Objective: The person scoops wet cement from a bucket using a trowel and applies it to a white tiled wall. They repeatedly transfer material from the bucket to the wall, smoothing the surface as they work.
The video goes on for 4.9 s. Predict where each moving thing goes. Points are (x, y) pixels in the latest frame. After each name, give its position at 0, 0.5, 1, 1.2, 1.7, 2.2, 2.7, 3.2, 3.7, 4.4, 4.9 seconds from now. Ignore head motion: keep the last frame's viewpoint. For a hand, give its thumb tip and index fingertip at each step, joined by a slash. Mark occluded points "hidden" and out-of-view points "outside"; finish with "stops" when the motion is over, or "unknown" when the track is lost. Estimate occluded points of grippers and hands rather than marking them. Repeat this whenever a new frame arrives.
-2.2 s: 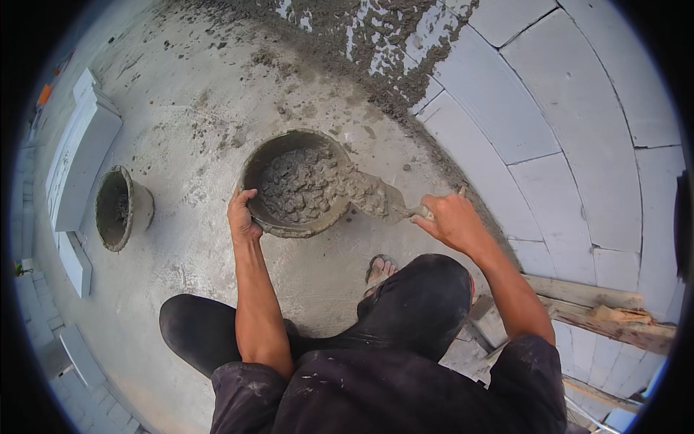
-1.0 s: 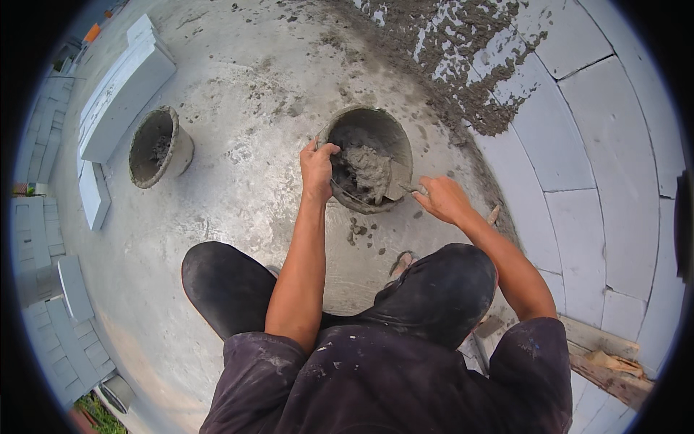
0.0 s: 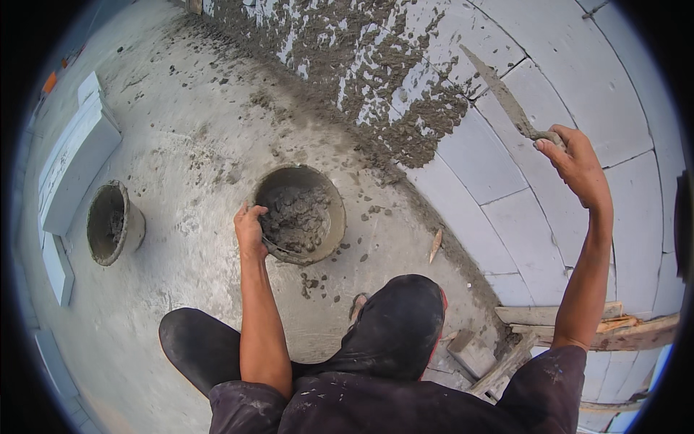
round cement-coated bucket: (298, 215) (308, 217) (308, 212) (299, 213) (305, 218) (317, 213) (310, 213) (297, 213) (309, 216) (313, 218) (303, 214)
steel trowel with wooden handle: (514, 111) (338, 228) (355, 216) (372, 224) (382, 162) (351, 204) (366, 222) (409, 251) (371, 201) (363, 226) (413, 247)
left hand: (263, 209)/(256, 197) (279, 206)/(279, 194) (272, 205)/(269, 195) (264, 207)/(263, 194) (275, 210)/(275, 199) (287, 203)/(288, 187) (280, 205)/(279, 193) (262, 207)/(263, 195) (276, 205)/(273, 194) (286, 205)/(281, 193) (269, 203)/(270, 191)
right hand: (539, 143)/(550, 154) (364, 238)/(370, 229) (384, 230)/(397, 219) (408, 227)/(422, 231) (422, 186)/(431, 177) (379, 213)/(381, 211) (394, 243)/(401, 234) (436, 254)/(443, 258) (404, 217)/(408, 209) (387, 244)/(397, 237) (446, 255)/(455, 260)

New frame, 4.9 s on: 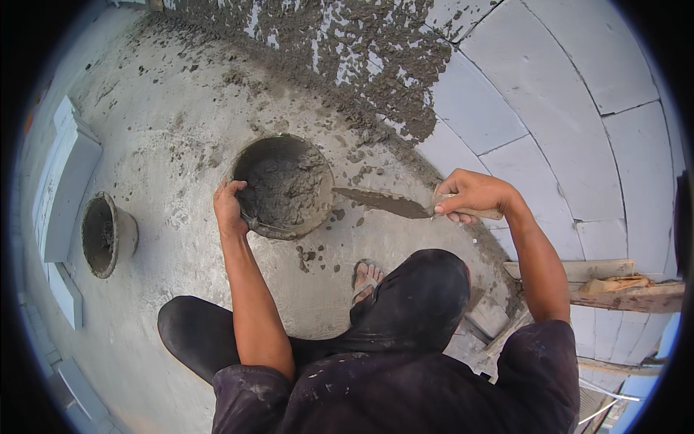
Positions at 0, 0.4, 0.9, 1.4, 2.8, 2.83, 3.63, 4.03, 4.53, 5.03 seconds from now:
round cement-coated bucket: (282, 187) (276, 188) (288, 192) (291, 188) (301, 186) (296, 187) (269, 189) (271, 191) (290, 186) (285, 186)
steel trowel with wooden handle: (401, 206) (480, 69) (331, 154) (337, 199) (332, 170) (323, 180) (348, 204) hidden (311, 183) (341, 181)
left hand: (244, 182)/(244, 169) (240, 184)/(240, 170) (253, 185)/(252, 174) (256, 183)/(250, 170) (270, 179)/(267, 167) (265, 180)/(262, 169) (229, 195)/(229, 181) (232, 198)/(230, 183) (251, 186)/(250, 172) (236, 176)/(240, 175)
right hand: (438, 212)/(450, 217) (524, 114)/(536, 117) (374, 161)/(373, 157) (369, 208)/(374, 199) (362, 179)/(362, 169) (357, 184)/(358, 174) (398, 197)/(410, 185) unknown

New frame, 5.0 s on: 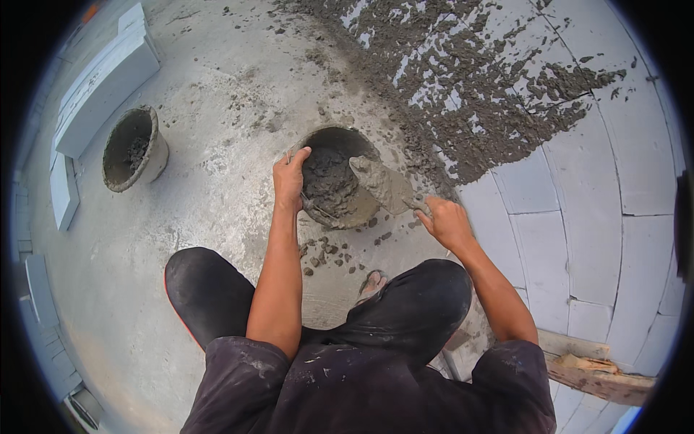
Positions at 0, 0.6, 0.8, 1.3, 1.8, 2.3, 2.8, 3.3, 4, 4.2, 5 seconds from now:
round cement-coated bucket: (339, 177) (329, 177) (314, 174) (342, 182) (335, 178) (331, 175) (349, 175) (351, 186) (333, 176) (325, 170) (330, 175)
steel trowel with wooden handle: (391, 191) hidden (580, 51) (362, 202) (398, 173) hidden (378, 177) (363, 215) (378, 143) (367, 65) (422, 222)
left hand: (298, 149)/(299, 150) (287, 150)/(294, 151) (275, 147)/(282, 150) (312, 145)/(313, 152) (290, 143)/(297, 148) (297, 146)/(300, 150) (306, 145)/(310, 152) (321, 143)/(323, 152) (284, 142)/(304, 154) (273, 142)/(293, 151) (300, 158)/(295, 151)

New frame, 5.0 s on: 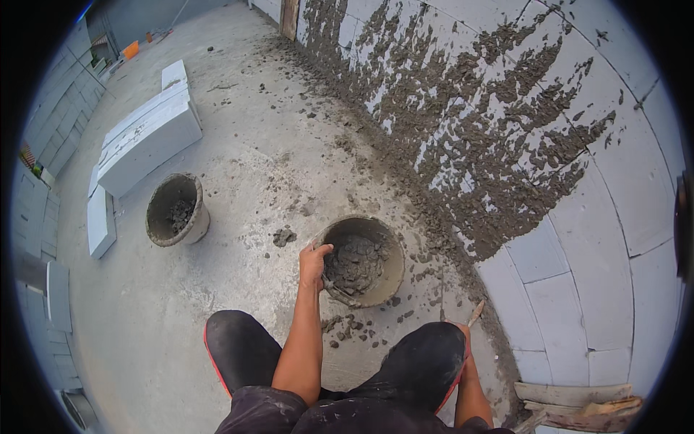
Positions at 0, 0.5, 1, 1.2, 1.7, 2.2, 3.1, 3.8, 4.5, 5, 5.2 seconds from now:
round cement-coated bucket: (360, 261) (294, 273) (236, 276) (236, 280) (236, 283) (238, 276) (297, 227) (351, 209) (349, 216) (353, 224) (347, 213)
steel trowel with wooden handle: (442, 304) (388, 267) (300, 279) (322, 270) (295, 245) (318, 325) (397, 303) (361, 198) (364, 238) (356, 253) (356, 243)
left hand: (334, 246)/(330, 238) (257, 287)/(260, 278) (213, 301)/(213, 292) (209, 306)/(209, 297) (211, 304)/(211, 293) (210, 297)/(210, 285) (267, 232)/(271, 229) (342, 186)/(347, 181) (349, 190)/(358, 181) (352, 201)/(360, 193) (333, 189)/(337, 184)
right hand: (451, 324)/(456, 328) (406, 293)/(410, 283) (329, 285)/(328, 282) (342, 283)/(346, 280) (308, 251)/(307, 259) (374, 334)/(373, 322) (427, 325)/(429, 322) (384, 221)/(387, 215) (378, 251)/(392, 248) (368, 272)/(379, 270) (372, 277)/(382, 275)

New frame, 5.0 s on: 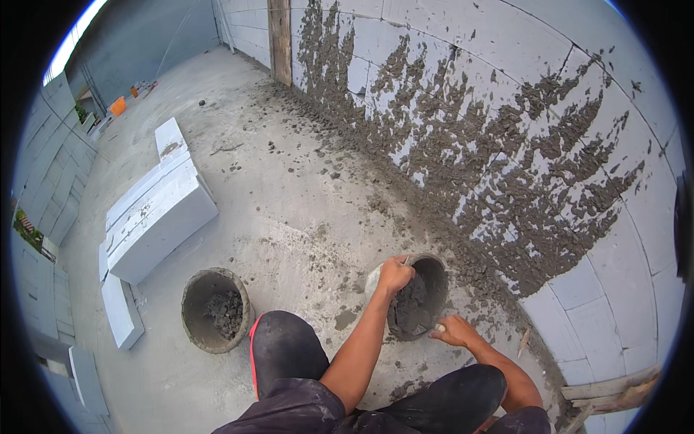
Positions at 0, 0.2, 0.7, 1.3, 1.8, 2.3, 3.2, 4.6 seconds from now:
round cement-coated bucket: (413, 295) (407, 287) (401, 284) (386, 281) (445, 318) (460, 331) (459, 323) (465, 327)
steel trowel with wooden handle: (419, 320) (418, 311) (462, 324) (555, 324) (503, 333) (452, 351) (536, 379) (493, 357)
left hand: (410, 273)/(413, 261) (390, 266)/(391, 258) (380, 259)/(382, 251) (358, 262)/(361, 258) (427, 300)/(432, 287) (454, 308)/(452, 296) (448, 293)/(449, 289) (457, 301)/(461, 294)
right hand: (435, 336)/(442, 331) (440, 341)/(446, 336) (476, 351)/(483, 348) (560, 351)/(562, 357) (520, 355)/(523, 348) (469, 369)/(472, 363) (564, 388)/(569, 388) (503, 381)/(510, 379)

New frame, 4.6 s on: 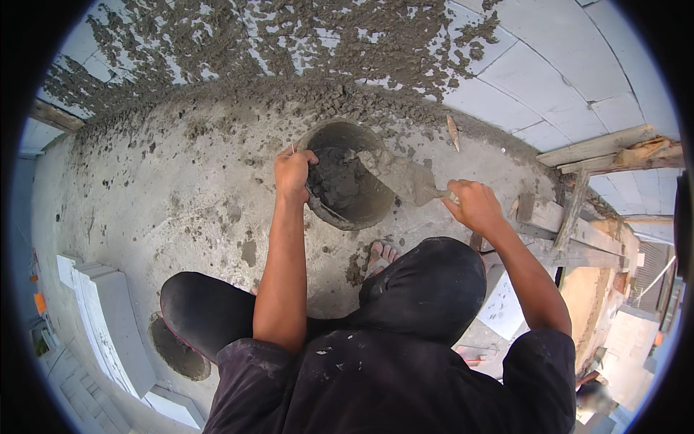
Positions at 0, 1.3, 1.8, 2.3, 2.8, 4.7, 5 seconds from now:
round cement-coated bucket: (347, 175) (355, 181) (342, 179) (315, 194) (307, 220) hidden hidden
steel trowel with wooden handle: (412, 182) (394, 169) (392, 200) (424, 171) (506, 188) hidden hidden
left hand: (312, 158)/(314, 145) (325, 166)/(328, 152) (313, 160)/(316, 145) (273, 197)/(273, 189) (270, 261)/(271, 252) unknown
right hand: (447, 204)/(454, 196) (424, 190)/(425, 183) (423, 223)/(431, 215) (462, 195)/(474, 189) (572, 211)/(572, 189) unknown

